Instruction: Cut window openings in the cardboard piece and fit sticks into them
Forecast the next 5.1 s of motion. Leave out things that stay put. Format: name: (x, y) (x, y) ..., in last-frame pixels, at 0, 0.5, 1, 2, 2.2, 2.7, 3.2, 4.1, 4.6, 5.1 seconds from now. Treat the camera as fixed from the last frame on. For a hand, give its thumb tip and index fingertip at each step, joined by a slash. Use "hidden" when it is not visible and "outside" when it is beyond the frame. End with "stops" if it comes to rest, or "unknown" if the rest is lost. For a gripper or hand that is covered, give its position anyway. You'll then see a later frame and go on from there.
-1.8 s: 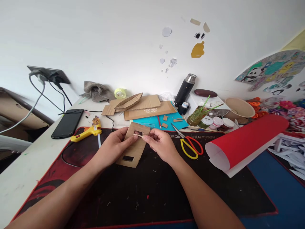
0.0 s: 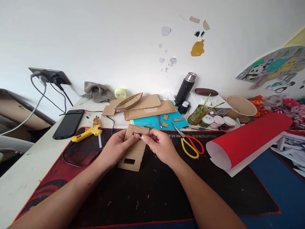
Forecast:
left hand: (142, 136)/(141, 135) (143, 139)/(141, 134) (143, 138)/(141, 136) (140, 136)/(136, 135) (140, 136)/(136, 135) (141, 137)/(138, 135) (142, 136)/(136, 128) (141, 136)/(140, 132) stops

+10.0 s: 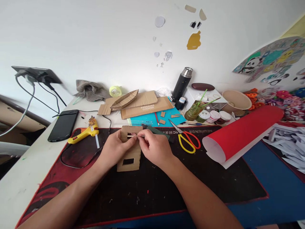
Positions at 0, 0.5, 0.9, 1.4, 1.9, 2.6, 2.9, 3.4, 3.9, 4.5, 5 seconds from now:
left hand: (139, 136)/(135, 136) (141, 136)/(137, 136) (142, 137)/(138, 137) (141, 136)/(138, 136) (142, 136)/(139, 134) (142, 137)/(139, 134) (142, 137)/(138, 133) (133, 131)/(132, 122) (138, 137)/(139, 136) (136, 136)/(137, 139) (134, 136)/(134, 137)
right hand: (141, 136)/(139, 137) (141, 137)/(140, 137) (141, 137)/(141, 138) (142, 137)/(141, 137) (142, 137)/(141, 137) (142, 137)/(142, 137) (143, 136)/(142, 137) (145, 136)/(144, 135) (143, 137)/(142, 136) (148, 131)/(148, 133) (158, 136)/(157, 136)

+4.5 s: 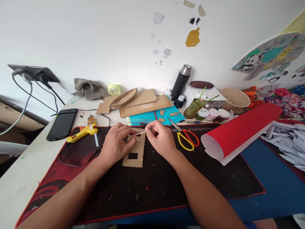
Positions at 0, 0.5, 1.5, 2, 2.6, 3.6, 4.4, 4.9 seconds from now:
thin wooden stick: (139, 134) (134, 133) (133, 131) (129, 126) (117, 115) (135, 111) (132, 109) (136, 113)
scissors with yellow and red handles: (183, 134) (183, 134) (179, 134) (140, 138) (129, 133) (145, 131) stops
left hand: (135, 134)/(136, 137) (132, 134)/(133, 135) (131, 133)/(130, 136) (127, 126)/(127, 131) (114, 117)/(115, 120) (133, 111)/(135, 114) (129, 109)/(132, 112) (135, 115)/(135, 116)
right hand: (147, 129)/(147, 131) (157, 134)/(156, 134) (184, 136)/(183, 134) (142, 140)/(144, 137) (131, 134)/(125, 135) (136, 133)/(135, 131) stops

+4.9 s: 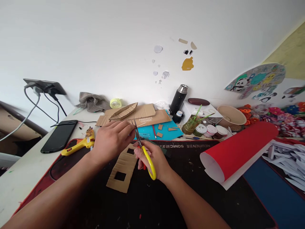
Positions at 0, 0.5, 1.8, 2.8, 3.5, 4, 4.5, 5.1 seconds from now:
thin wooden stick: (135, 128) (135, 128) (135, 128) (142, 134) (140, 129) (138, 129) stops
scissors with yellow and red handles: (142, 148) (142, 147) (143, 146) (149, 144) (146, 147) (149, 146) (145, 151) (145, 150)
left hand: (133, 129)/(134, 130) (132, 132)/(134, 132) (132, 128)/(134, 127) (146, 133)/(144, 141) (146, 135)/(140, 143) (133, 123)/(129, 124) (133, 129)/(126, 138) (133, 131)/(133, 133)
right hand: (132, 150)/(131, 148) (132, 150)/(132, 149) (133, 148)/(137, 150) (140, 143)/(142, 147) (139, 147)/(138, 150) (137, 144)/(142, 149) (133, 149)/(139, 154) (134, 151)/(139, 152)

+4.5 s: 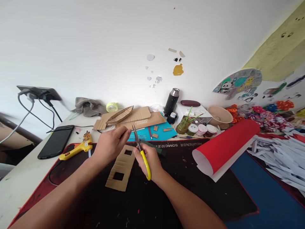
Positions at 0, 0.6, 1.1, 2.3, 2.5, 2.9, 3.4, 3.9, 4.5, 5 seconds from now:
left hand: (130, 131)/(123, 140) (130, 132)/(129, 135) (129, 132)/(127, 138) (128, 133)/(124, 140) (129, 133)/(125, 140) (131, 133)/(128, 138) (129, 133)/(123, 141) (130, 134)/(123, 142) (130, 133)/(127, 139) (128, 134)/(121, 141)
right hand: (130, 150)/(135, 154) (130, 151)/(135, 153) (129, 153)/(134, 153) (128, 153)/(135, 154) (129, 152)/(136, 155) (131, 151)/(135, 154) (128, 154)/(133, 153) (129, 152)/(135, 156) (128, 152)/(134, 155) (126, 155)/(132, 154)

